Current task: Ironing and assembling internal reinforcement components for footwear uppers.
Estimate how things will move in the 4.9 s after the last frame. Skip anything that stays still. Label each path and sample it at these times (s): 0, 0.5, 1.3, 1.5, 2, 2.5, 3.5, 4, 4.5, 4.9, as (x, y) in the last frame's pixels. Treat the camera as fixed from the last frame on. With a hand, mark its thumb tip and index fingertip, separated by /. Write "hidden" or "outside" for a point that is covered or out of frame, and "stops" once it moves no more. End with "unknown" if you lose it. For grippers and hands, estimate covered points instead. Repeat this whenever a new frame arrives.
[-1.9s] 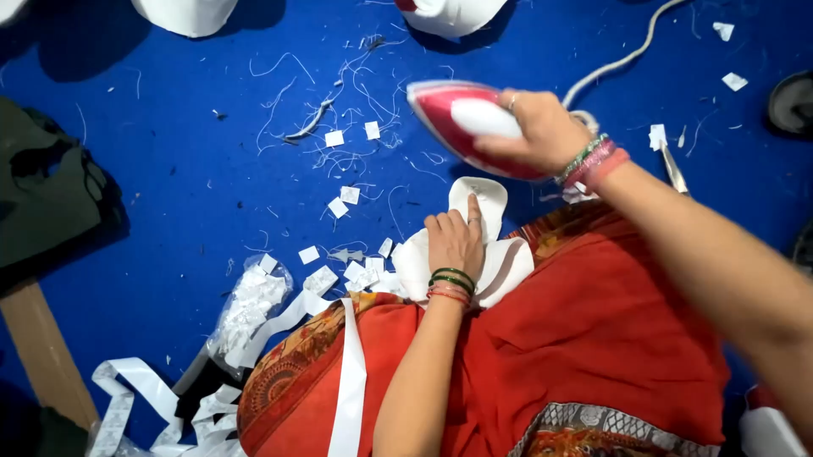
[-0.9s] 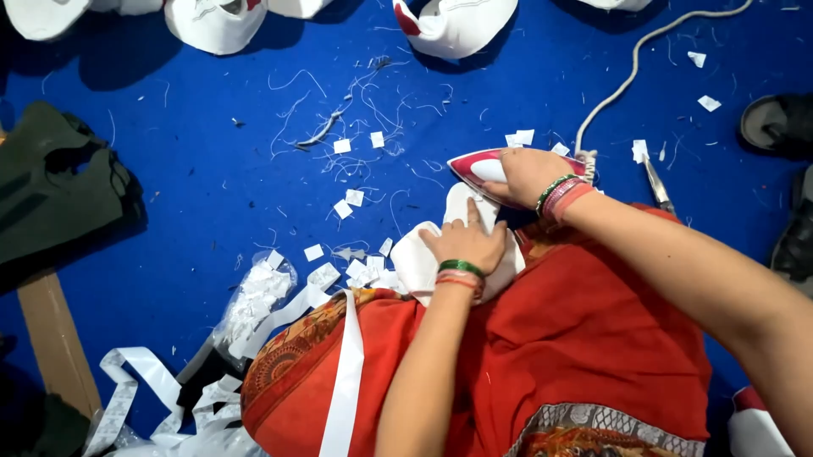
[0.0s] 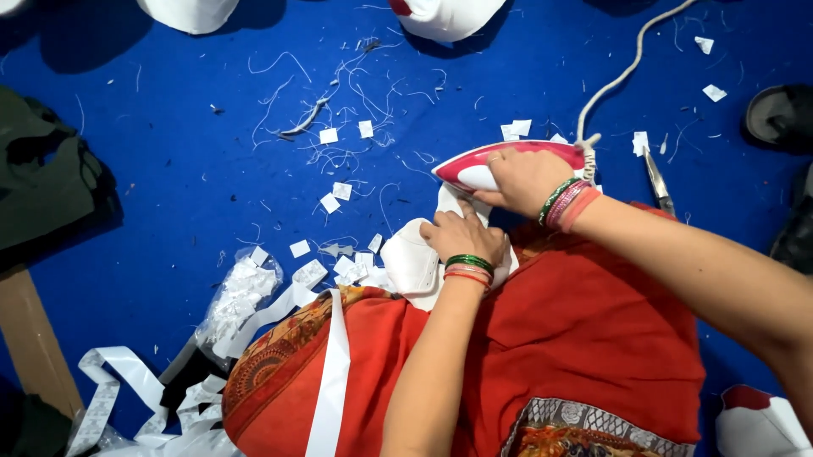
red and white electric iron: (506, 170) (506, 172) (484, 176) (478, 159) (461, 168) (452, 150) (470, 99) (483, 86) stops
white shoe upper with red heel patch: hidden hidden hidden hidden hidden hidden hidden hidden outside (525, 178)
left hand: (490, 229)/(458, 197) (511, 251)/(474, 231) (509, 272)/(470, 230) (510, 272)/(468, 229) (508, 270)/(464, 227) (506, 270)/(462, 228) outside unknown
right hand: (477, 196)/(503, 170) (478, 197)/(500, 167) (458, 209)/(476, 180) (448, 181)/(471, 149) (435, 180)/(460, 151) (427, 165)/(450, 134) (462, 142)/(484, 105) unknown

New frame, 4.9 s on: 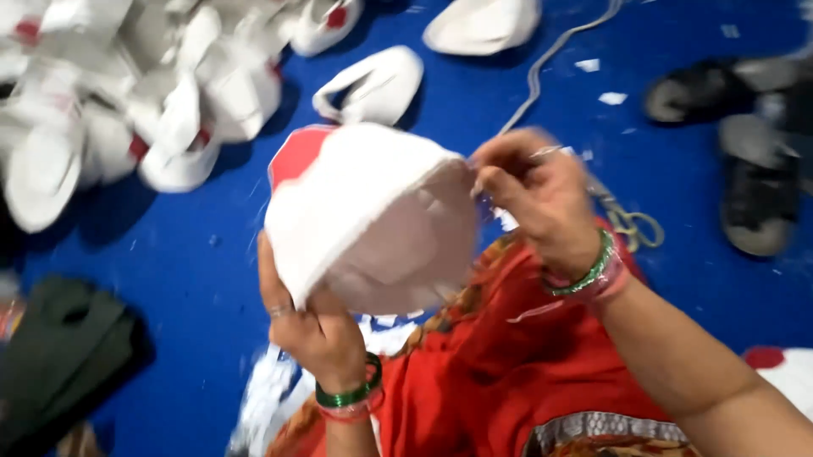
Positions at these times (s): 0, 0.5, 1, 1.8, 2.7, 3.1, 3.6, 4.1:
white shoe upper with red heel patch: (371, 216) (392, 256) (415, 272) (416, 267) (423, 267) (424, 267) (421, 264) (417, 263)
small white square label: hidden hidden hidden hidden hidden (558, 149) (575, 143) (528, 148)
left hand: (327, 267)/(272, 237) (381, 292)/(337, 265) (410, 266)/(404, 277) (394, 246)/(367, 232) (420, 263)/(411, 249) stops
right hand: (482, 188)/(472, 170) (456, 239)/(422, 246) (459, 294)/(442, 285) (452, 313)/(428, 299) (503, 188)/(500, 182) (555, 159)/(562, 149) (587, 135)/(590, 134) (534, 146)/(533, 138)

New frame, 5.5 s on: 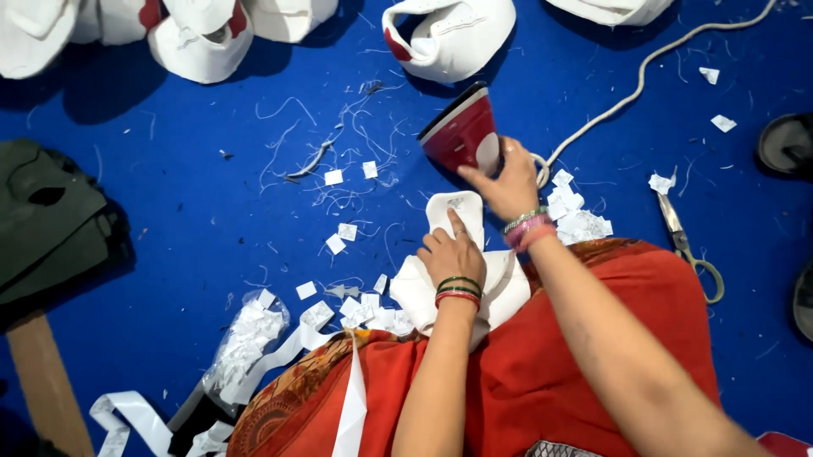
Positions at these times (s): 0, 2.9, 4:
red and white electric iron: (464, 132) (479, 187) (525, 117)
white shoe upper with red heel patch: (460, 269) (469, 264) (438, 191)
left hand: (465, 240)/(448, 210) (518, 285)/(487, 243) (432, 150)/(386, 127)
right hand: (468, 164)/(496, 136) (450, 202)/(469, 181) (528, 140)/(532, 132)

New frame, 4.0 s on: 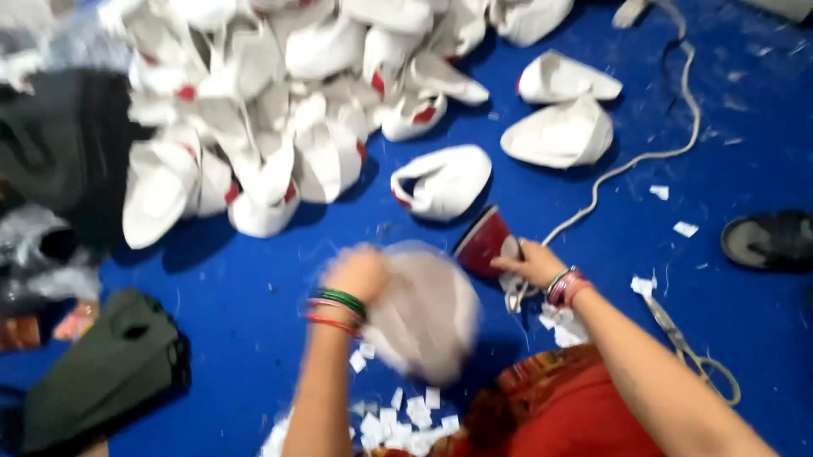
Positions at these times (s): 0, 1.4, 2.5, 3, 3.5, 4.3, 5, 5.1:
white shoe upper with red heel patch: hidden hidden hidden hidden (631, 317) (498, 395) (496, 381) (498, 382)
right hand: (494, 262)/(500, 254) outside unknown

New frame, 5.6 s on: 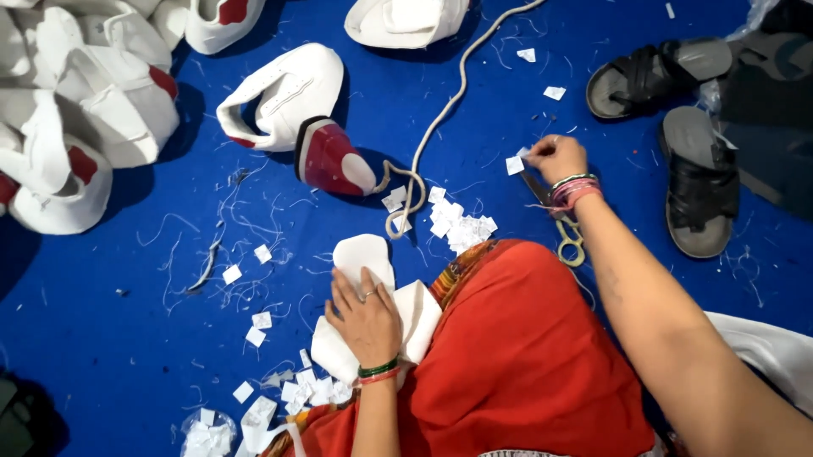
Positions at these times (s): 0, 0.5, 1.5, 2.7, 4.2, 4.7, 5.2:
red and white electric iron: (335, 159) (335, 159) (328, 165) (354, 241) (312, 170) (322, 189) (319, 186)
white shoe upper with red heel patch: (375, 312) (364, 314) (370, 317) (370, 321) hidden hidden (370, 288)
small white square label: (523, 154) (356, 241) (356, 250) hidden hidden (354, 251) hidden
left hand: (378, 284)/(359, 267) (374, 292)/(355, 281) (374, 274)/(344, 260) (420, 312)/(378, 285) unknown
right hand: (527, 157)/(533, 153) (355, 244)/(353, 239) (356, 193)/(371, 156) (331, 260)/(346, 232) (323, 169)/(351, 141) (342, 199)/(363, 164) (387, 270)/(370, 245)

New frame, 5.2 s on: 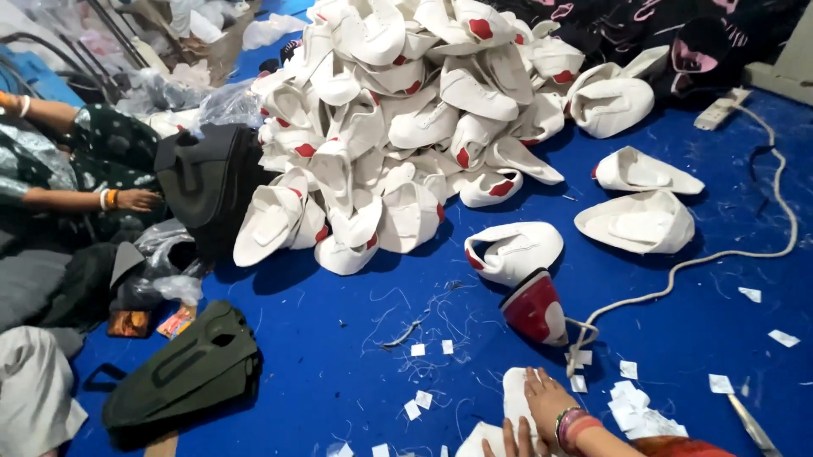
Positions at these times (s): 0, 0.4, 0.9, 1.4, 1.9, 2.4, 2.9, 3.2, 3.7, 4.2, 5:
white shoe upper with red heel patch: (511, 421) (448, 254) hidden hidden hidden hidden hidden hidden hidden hidden hidden
white shoe upper with red heel patch: outside outside outside outside (516, 403) (500, 437) (501, 440) (503, 442) (504, 446) outside (509, 456)
small white square label: (720, 383) (720, 383) (720, 383) (720, 383) (720, 383) (720, 383) (720, 383) (699, 386) (649, 363) (511, 387) (514, 383)
left hand: (543, 432)/(530, 419) (432, 306)/(421, 296) (406, 349)/(415, 348) outside (493, 447)/(459, 396) (509, 451)/(483, 453) (495, 416)/(485, 415) (496, 413)/(485, 383) (502, 428)/(502, 413) (505, 430)/(505, 403) (510, 425)/(507, 389)
right hand: (533, 413)/(526, 381) (646, 418)/(631, 409) outside outside (619, 432)/(590, 395) (556, 405)/(544, 390) outside (690, 379)/(705, 381) (656, 365)/(657, 363) (518, 387)/(519, 382) (529, 351)/(551, 336)

